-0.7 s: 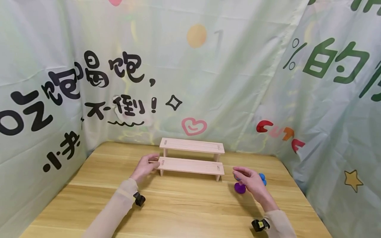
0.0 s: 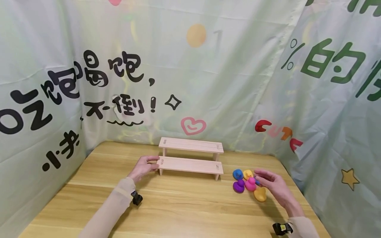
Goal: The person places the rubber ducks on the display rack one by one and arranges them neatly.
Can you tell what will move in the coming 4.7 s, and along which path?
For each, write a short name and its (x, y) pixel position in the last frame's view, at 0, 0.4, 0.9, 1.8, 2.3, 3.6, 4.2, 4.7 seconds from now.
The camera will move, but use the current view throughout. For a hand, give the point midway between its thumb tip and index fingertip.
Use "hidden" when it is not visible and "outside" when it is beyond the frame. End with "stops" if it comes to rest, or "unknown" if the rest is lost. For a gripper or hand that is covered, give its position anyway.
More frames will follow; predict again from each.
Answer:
yellow rubber duck: (260, 194) (260, 194) (259, 195) (259, 197) (258, 195) (225, 166) (209, 156) (199, 151)
right hand: (258, 175) (263, 183) (265, 189) (262, 195) (262, 193) (226, 166) (212, 156) (201, 152)

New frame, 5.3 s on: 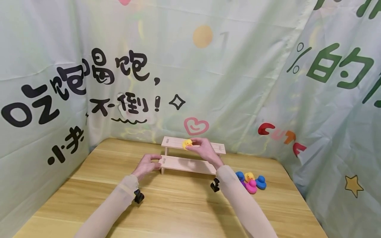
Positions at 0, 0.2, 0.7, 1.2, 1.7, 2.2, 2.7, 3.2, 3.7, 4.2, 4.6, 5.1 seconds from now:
yellow rubber duck: (188, 144) (184, 143) (179, 140) (177, 140) stops
right hand: (189, 145) (186, 144) (180, 140) (178, 140) (178, 140) (178, 140) (178, 140) (177, 141) (177, 141) (177, 142) (177, 141) (183, 143)

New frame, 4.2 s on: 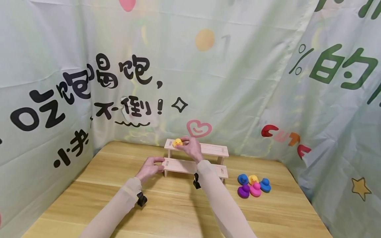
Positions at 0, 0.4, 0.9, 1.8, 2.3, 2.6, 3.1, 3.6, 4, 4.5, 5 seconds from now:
right hand: (180, 144) (180, 143) (185, 145) (202, 160) (216, 161) (225, 161) (239, 165) (252, 171) (266, 177) (268, 183) (268, 186)

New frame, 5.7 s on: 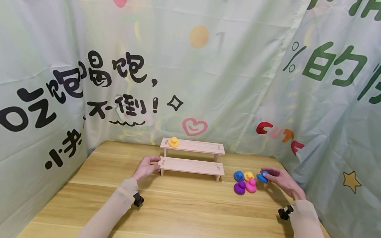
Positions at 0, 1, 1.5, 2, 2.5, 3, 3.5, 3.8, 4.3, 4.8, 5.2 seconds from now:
blue rubber duck: (263, 177) (235, 161) (225, 156) (214, 150) (207, 147) (199, 145) (194, 145) stops
right hand: (266, 172) (238, 160) (229, 153) (215, 147) (208, 145) (202, 144) (196, 143) stops

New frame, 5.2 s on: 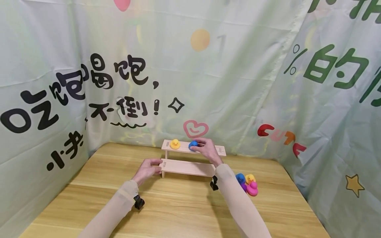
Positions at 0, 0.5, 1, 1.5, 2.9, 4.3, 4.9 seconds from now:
right hand: (195, 144) (194, 144) (194, 144) (195, 144) (216, 152) (246, 177) (246, 188)

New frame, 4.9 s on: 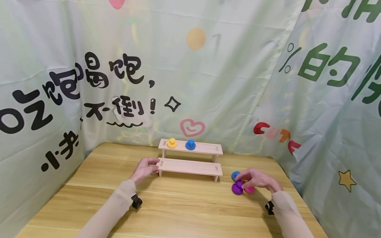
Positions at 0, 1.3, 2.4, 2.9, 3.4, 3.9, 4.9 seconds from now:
purple rubber duck: (238, 188) (231, 177) (222, 169) (217, 164) (216, 158) (217, 151) (212, 148)
right hand: (242, 186) (236, 174) (224, 167) (220, 163) (220, 155) (220, 149) (214, 146)

